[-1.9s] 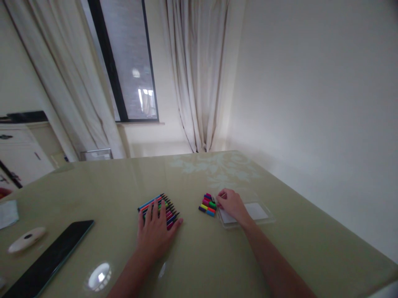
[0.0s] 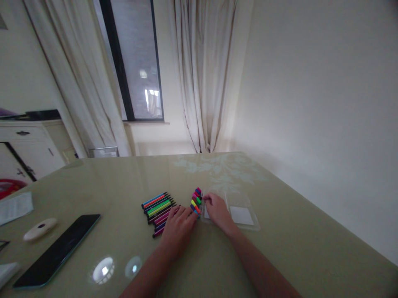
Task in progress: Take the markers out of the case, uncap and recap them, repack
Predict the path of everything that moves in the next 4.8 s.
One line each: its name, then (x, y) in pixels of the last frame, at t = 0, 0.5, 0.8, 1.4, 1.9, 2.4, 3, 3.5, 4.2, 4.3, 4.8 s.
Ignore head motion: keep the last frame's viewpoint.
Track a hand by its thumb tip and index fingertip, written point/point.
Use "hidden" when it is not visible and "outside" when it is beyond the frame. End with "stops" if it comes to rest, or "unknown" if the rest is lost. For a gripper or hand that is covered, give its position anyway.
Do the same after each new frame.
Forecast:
clear plastic marker case: (229, 211) (231, 211) (226, 210) (230, 216) (230, 221) stops
magenta marker: (164, 229) (169, 227) (173, 225) (179, 222) (179, 220) hidden hidden (176, 215) (179, 211) stops
magenta marker cap: (199, 190) (199, 190) (199, 190) (199, 190) (199, 190) (199, 190) (200, 187) (200, 186) (199, 187) (200, 196) (203, 199)
left hand: (191, 220)/(198, 218) (182, 210)/(185, 209) (176, 217)/(171, 219) (180, 220)/(175, 225) (176, 222)/(173, 223) (180, 211)/(174, 204) (178, 204)/(166, 193) (175, 211)/(173, 213) (182, 209)/(180, 213) (185, 208)/(184, 212) (188, 208)/(190, 206)
right hand: (208, 200)/(202, 199) (208, 202)/(202, 200) (205, 202)/(198, 200) (209, 205)/(203, 206) (210, 206)/(204, 206) (218, 201)/(215, 197) (204, 191)/(202, 192) (202, 187)/(201, 188) (197, 191)/(195, 189) (197, 197)/(196, 196) (204, 199)/(203, 195)

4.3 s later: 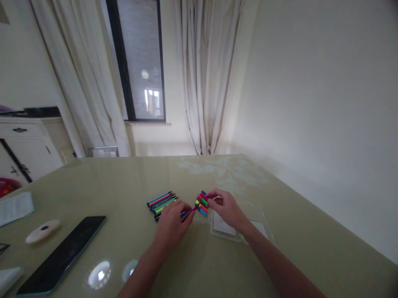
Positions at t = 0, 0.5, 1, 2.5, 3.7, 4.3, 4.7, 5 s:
magenta marker: (188, 213) (189, 213) (194, 214) (198, 221) (201, 245) stops
pink marker: hidden hidden hidden (174, 214) hidden (176, 211) (188, 204) (191, 207)
magenta marker cap: (208, 198) (214, 201) (208, 209) (204, 217) (215, 238) stops
pink marker cap: hidden hidden hidden (200, 198) (200, 198) (197, 195) (211, 199) (214, 201)
left hand: (194, 210)/(192, 214) (197, 210)/(198, 209) (199, 214)/(199, 213) (202, 221)/(198, 218) (196, 218)/(194, 222) (172, 210)/(173, 214) (185, 205)/(187, 206) (192, 209)/(194, 209)
right hand: (206, 199)/(204, 198) (214, 201)/(212, 198) (207, 210)/(207, 207) (202, 221)/(199, 219) (210, 195)/(210, 197) (196, 193)/(199, 194) (208, 200)/(208, 199) (212, 201)/(211, 201)

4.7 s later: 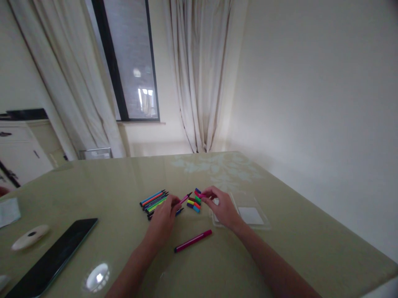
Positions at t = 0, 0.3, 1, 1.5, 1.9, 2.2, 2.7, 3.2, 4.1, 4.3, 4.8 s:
pink marker: (181, 202) (185, 205) (191, 207) (189, 226) (192, 232) stops
red marker: (171, 213) (171, 213) (171, 213) (171, 213) (172, 212) (171, 211) (178, 201) (188, 206) (190, 210) (188, 219) (192, 230)
pink marker cap: (203, 196) (206, 197) (202, 204) (203, 222) (205, 226) stops
red marker cap: (198, 194) (198, 194) (198, 194) (198, 194) (198, 194) (197, 193) (198, 197) (199, 202) (198, 207) (198, 216) (204, 229)
left hand: (178, 203)/(180, 204) (185, 207)/(187, 206) (188, 209)/(192, 209) (172, 202)/(173, 206) (174, 213)/(173, 210) (172, 211)/(173, 208) (180, 202)/(183, 202) (187, 208)/(190, 206) (194, 211)/(196, 211) (191, 221)/(193, 220) (194, 234)/(191, 233)
right hand: (200, 197)/(200, 196) (204, 198)/(203, 198) (201, 205)/(200, 204) (202, 222)/(200, 222) (200, 200)/(198, 202) (197, 192)/(199, 194) (195, 199)/(198, 198) (200, 202)/(200, 201) (199, 207)/(199, 206) (199, 218)/(197, 217) (194, 199)/(194, 203)

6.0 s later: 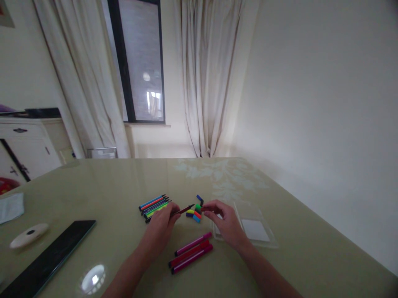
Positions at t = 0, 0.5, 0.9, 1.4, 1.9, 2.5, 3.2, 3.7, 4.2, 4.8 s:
brown marker: (182, 211) (184, 217) (189, 219) (187, 233) (187, 242) stops
dark blue marker: (157, 228) (157, 228) (157, 228) (171, 217) (168, 215) (167, 212) (165, 212) (163, 212) (168, 209) (184, 214)
brown marker cap: (205, 209) (205, 209) (201, 217) (201, 226) hidden hidden (202, 232) stops
dark blue marker cap: (200, 198) (200, 198) (200, 198) (200, 198) (200, 198) (199, 198) (199, 198) (194, 199) (191, 202) (199, 207)
left hand: (178, 213)/(178, 215) (183, 217)/(184, 219) (189, 218)/(191, 221) (176, 212)/(176, 218) (169, 217)/(170, 220) (170, 212)/(171, 210) (168, 212)/(168, 212) (165, 213)/(166, 209) (169, 211)/(170, 214) (184, 216)/(186, 215)
right hand: (203, 211)/(202, 208) (204, 211)/(202, 208) (202, 217)/(199, 216) (203, 225)/(200, 226) (191, 215)/(192, 216) (187, 214)/(188, 214) (201, 194)/(202, 195) (194, 197)/(194, 198) (194, 199)/(192, 201) (203, 205)/(199, 205)

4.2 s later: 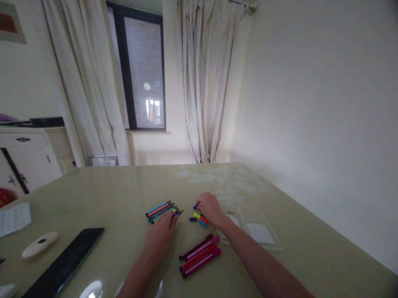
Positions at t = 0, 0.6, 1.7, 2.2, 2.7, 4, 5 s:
dark blue marker: (176, 214) (192, 219) (199, 243) (198, 258) stops
dark purple marker: hidden hidden hidden (163, 212) (163, 212) (193, 220) (190, 244)
dark blue marker cap: (196, 207) (207, 211) (210, 240) hidden hidden (211, 243) (211, 243)
dark purple marker cap: (193, 219) (193, 219) (193, 219) (196, 224) (201, 219) (204, 216) hidden
left hand: (176, 217)/(176, 220) (191, 221)/(192, 220) (205, 242)/(207, 243) (155, 212)/(157, 213) (156, 215)/(157, 218) (192, 220)/(195, 220) (169, 220)/(169, 222)
right hand: (199, 205)/(197, 206) (209, 209)/(205, 209) (200, 220)/(196, 221) (197, 226)/(197, 227) (203, 222)/(198, 219) (205, 217)/(203, 216) (198, 223)/(195, 224)

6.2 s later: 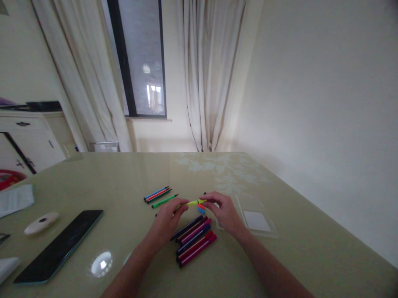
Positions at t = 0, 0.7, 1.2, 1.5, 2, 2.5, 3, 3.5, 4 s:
yellow marker: (190, 204) (185, 221) stops
light blue marker: (156, 193) (156, 193) (159, 191) (156, 193) (189, 198) (189, 198) (195, 205) (191, 223) (191, 223)
yellow marker cap: (201, 201) (195, 213) stops
light blue marker cap: (201, 211) (203, 209) (204, 207) (205, 206) (208, 195) (205, 198) (205, 202) (202, 215) (202, 215)
left hand: (187, 205)/(190, 205) (183, 210)/(183, 215) (152, 196)/(155, 197) (145, 197)/(148, 197) (178, 199)/(181, 195) (179, 198)/(181, 195) (188, 207)/(190, 206) (185, 210)/(185, 213) (147, 200)/(149, 201)
right hand: (202, 202)/(199, 200) (198, 207)/(200, 213) (198, 208)/(199, 213) (203, 208)/(199, 209) (207, 196)/(204, 192) (204, 198)/(201, 196) (202, 203)/(200, 201) (204, 203)/(202, 206) (206, 202)/(204, 203)

